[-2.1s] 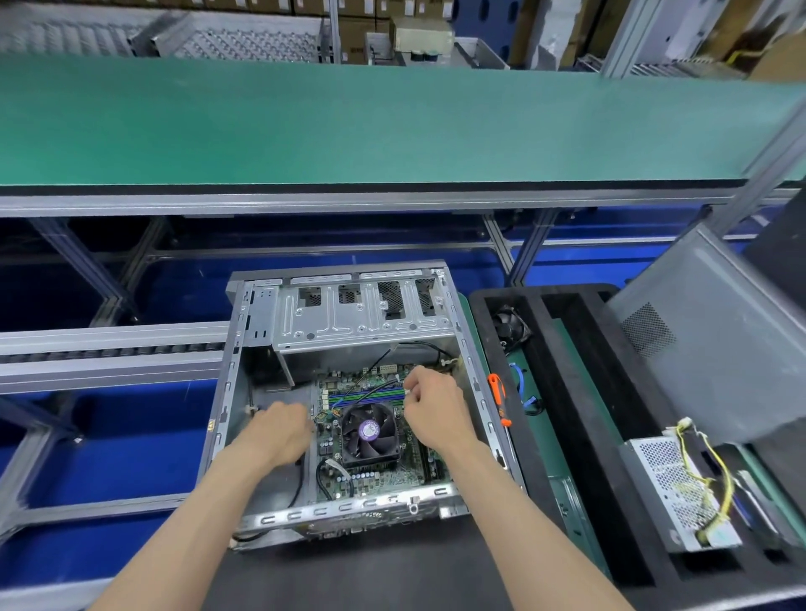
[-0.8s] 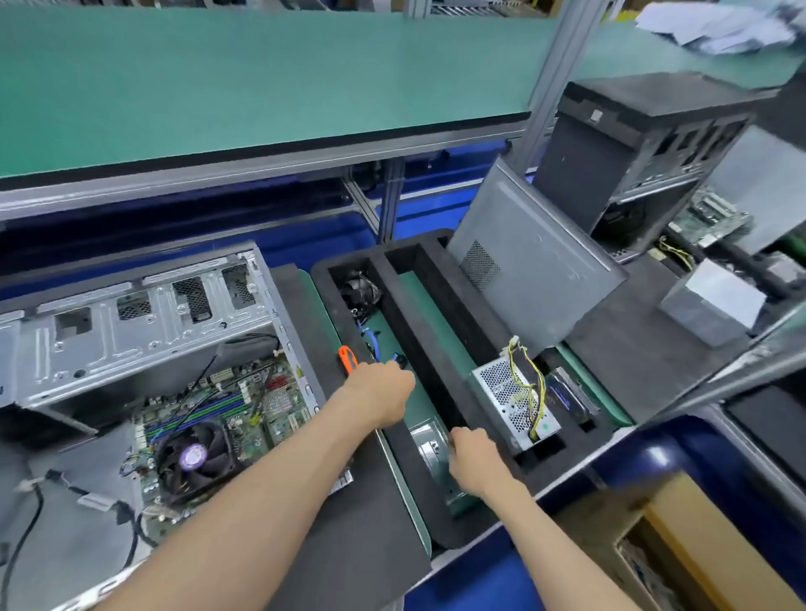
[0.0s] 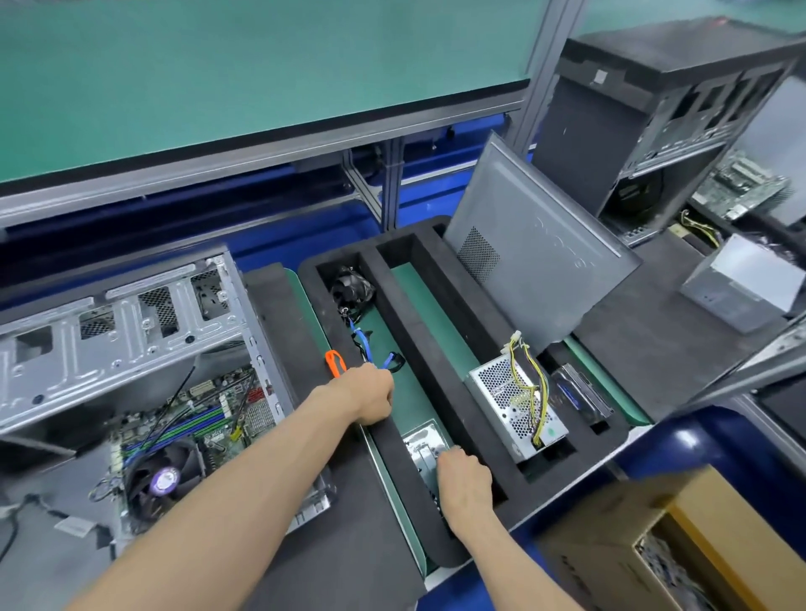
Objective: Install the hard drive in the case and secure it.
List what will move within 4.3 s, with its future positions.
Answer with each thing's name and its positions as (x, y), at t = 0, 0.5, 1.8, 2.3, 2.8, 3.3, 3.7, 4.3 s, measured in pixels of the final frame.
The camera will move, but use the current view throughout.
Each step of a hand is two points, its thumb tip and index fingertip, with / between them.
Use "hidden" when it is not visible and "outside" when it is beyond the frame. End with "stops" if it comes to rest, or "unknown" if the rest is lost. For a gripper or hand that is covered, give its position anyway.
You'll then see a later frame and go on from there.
clear plastic screw box: (429, 454) (429, 456) (430, 447) (427, 417) (341, 371) (261, 406) (286, 408) (298, 409)
left hand: (376, 402)/(377, 406) (378, 406)/(382, 411) (356, 396)/(365, 397) (367, 371)/(380, 376) (295, 330)/(312, 334) (219, 388)/(229, 361) (263, 420)/(269, 415) (272, 379)/(268, 393)
right hand: (458, 474)/(447, 467) (458, 486)/(449, 474) (465, 476)/(460, 461) (459, 419)/(464, 421) (385, 370)/(391, 372) (328, 395)/(313, 391) (325, 383)/(320, 388) (336, 380)/(328, 382)

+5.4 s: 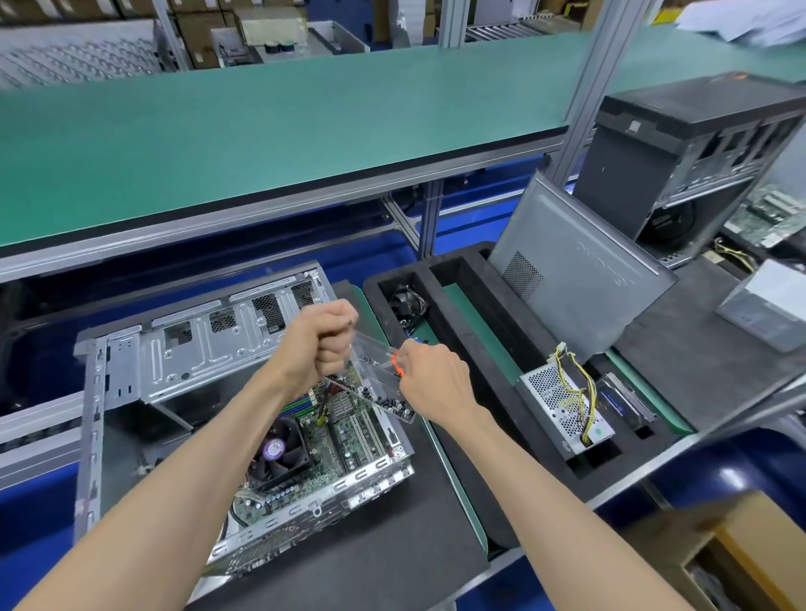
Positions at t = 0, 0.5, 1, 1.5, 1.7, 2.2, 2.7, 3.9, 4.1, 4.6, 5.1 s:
clear plastic screw box: (375, 379) (378, 379) (382, 381) (389, 385) (391, 386) (390, 386) (384, 384) (381, 376) (383, 377) (371, 372) (378, 375)
left hand: (348, 325)/(341, 333) (366, 348)/(368, 347) (373, 362)/(373, 361) (381, 386)/(381, 381) (383, 388)/(385, 389) (380, 383)/(388, 388) (379, 359)/(374, 366) (369, 368)/(364, 376) (375, 383)/(372, 382) (346, 321)/(343, 328) (363, 373)/(360, 376)

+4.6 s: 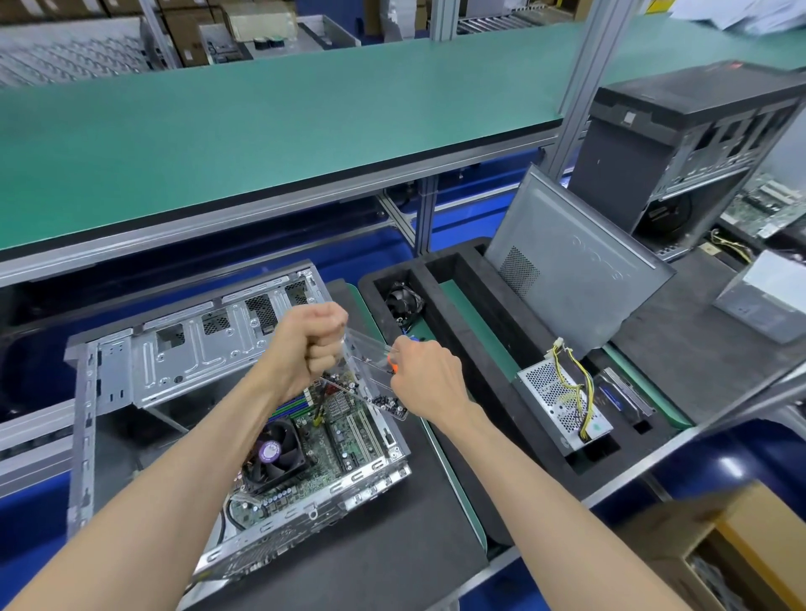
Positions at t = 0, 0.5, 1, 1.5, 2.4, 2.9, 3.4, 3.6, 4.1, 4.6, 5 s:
left hand: (340, 323)/(337, 330) (359, 375)/(356, 378) (344, 370)/(333, 376) (358, 392)/(339, 387) (356, 323)/(328, 328) (359, 330)/(359, 340) (377, 369)/(380, 367) (373, 354)/(367, 362) (361, 390)/(346, 389) (360, 378)/(349, 387) (323, 315)/(308, 323)
right hand: (408, 366)/(404, 360) (405, 364)/(400, 358) (405, 364)/(399, 357) (401, 365)/(397, 359) (401, 363)/(393, 356) (400, 364)/(397, 360) (390, 366)/(396, 360) (395, 363)/(395, 357) (399, 363)/(394, 356) (399, 364)/(397, 359) (409, 363)/(407, 360)

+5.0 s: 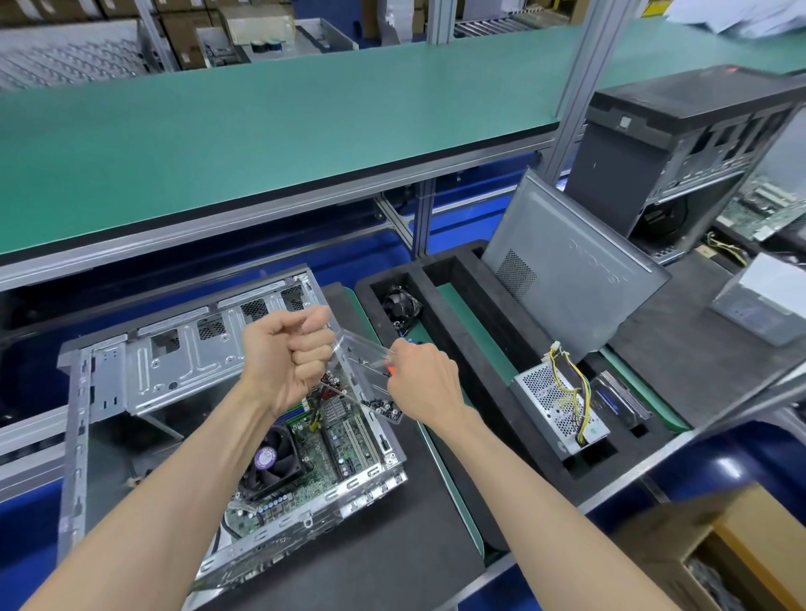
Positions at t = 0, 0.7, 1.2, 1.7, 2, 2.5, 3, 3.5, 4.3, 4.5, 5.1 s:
clear plastic screw box: (364, 377) (455, 396) (477, 430) (478, 434) (478, 446) (476, 449) (474, 446) stops
long orange-handled screwdriver: (390, 372) (390, 372) (390, 372) (390, 372) (390, 372) (390, 372) (390, 372) (402, 379) (351, 295) (289, 302) (218, 284)
left hand: (316, 322)/(301, 330) (348, 346)/(328, 362) (351, 351)/(335, 374) (350, 351)/(336, 375) (349, 352)/(331, 377) (335, 366)/(318, 391) (339, 376)/(323, 401) (317, 370)/(305, 390) (307, 380)/(317, 406) (317, 392)/(327, 421) (169, 417)/(183, 419)
right hand: (404, 369)/(402, 366) (497, 407)/(486, 400) (508, 445)/(505, 436) (511, 448)/(508, 439) (502, 460)/(506, 446) (507, 470)/(502, 456) (509, 468)/(493, 461) (391, 373)/(403, 371) (340, 246)/(344, 262) (299, 255)/(296, 275) (253, 291)/(237, 331)

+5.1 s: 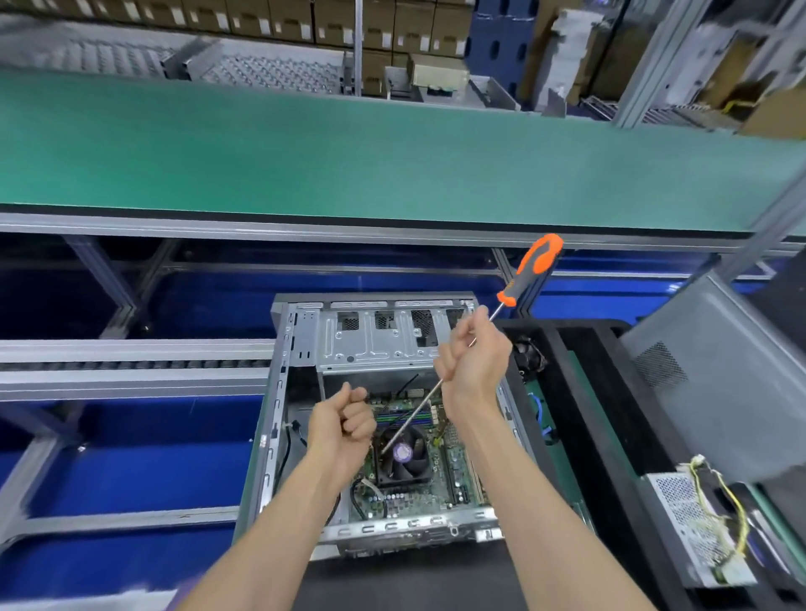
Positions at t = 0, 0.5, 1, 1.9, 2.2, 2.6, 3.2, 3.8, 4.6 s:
long orange-handled screwdriver: (505, 301) (496, 292) (506, 278) (504, 278) (501, 279) (509, 268) (526, 280) (552, 273) (536, 312)
small metal screw: hidden hidden hidden (368, 388) (368, 388) (378, 391) (419, 409) (440, 409) hidden
left hand: (351, 386)/(365, 392) (368, 428)/(385, 381) (365, 394)/(384, 393) (364, 388)/(374, 391) (362, 387)/(376, 390) (347, 394)/(377, 405) (427, 420)/(418, 414) (446, 417)/(438, 406) (466, 401)/(462, 396)
right hand: (477, 309)/(463, 339) (462, 296)/(448, 327) (474, 283)/(453, 311) (468, 286)/(451, 310) (466, 285)/(446, 310) (471, 279)/(453, 304) (484, 289)/(466, 321) (495, 289)/(483, 319) (481, 311)/(483, 302)

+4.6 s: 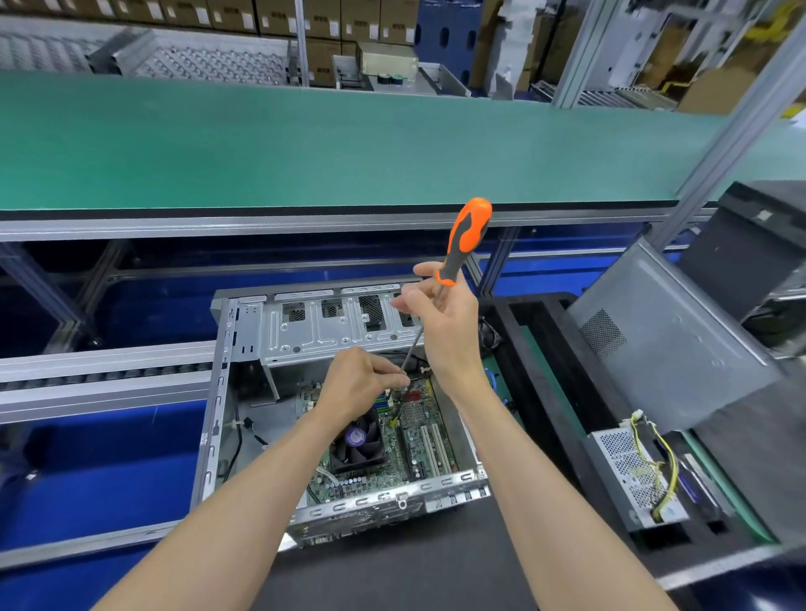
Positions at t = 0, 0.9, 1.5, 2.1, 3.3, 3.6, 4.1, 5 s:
long orange-handled screwdriver: (445, 280) (416, 305) (414, 314) (409, 312) (420, 326) (413, 323) (415, 323) (406, 327)
left hand: (410, 379)/(406, 374) (405, 381)/(402, 380) (405, 385)/(400, 383) (408, 377)/(407, 375) (408, 387)/(407, 387) (404, 388)/(403, 389) stops
right hand: (408, 286)/(412, 279) (402, 281)/(405, 296) (400, 289)/(404, 306) (389, 297)/(395, 315) (426, 303)/(420, 298) (408, 298)/(414, 299) (419, 305)/(407, 297) (409, 307)/(398, 288)

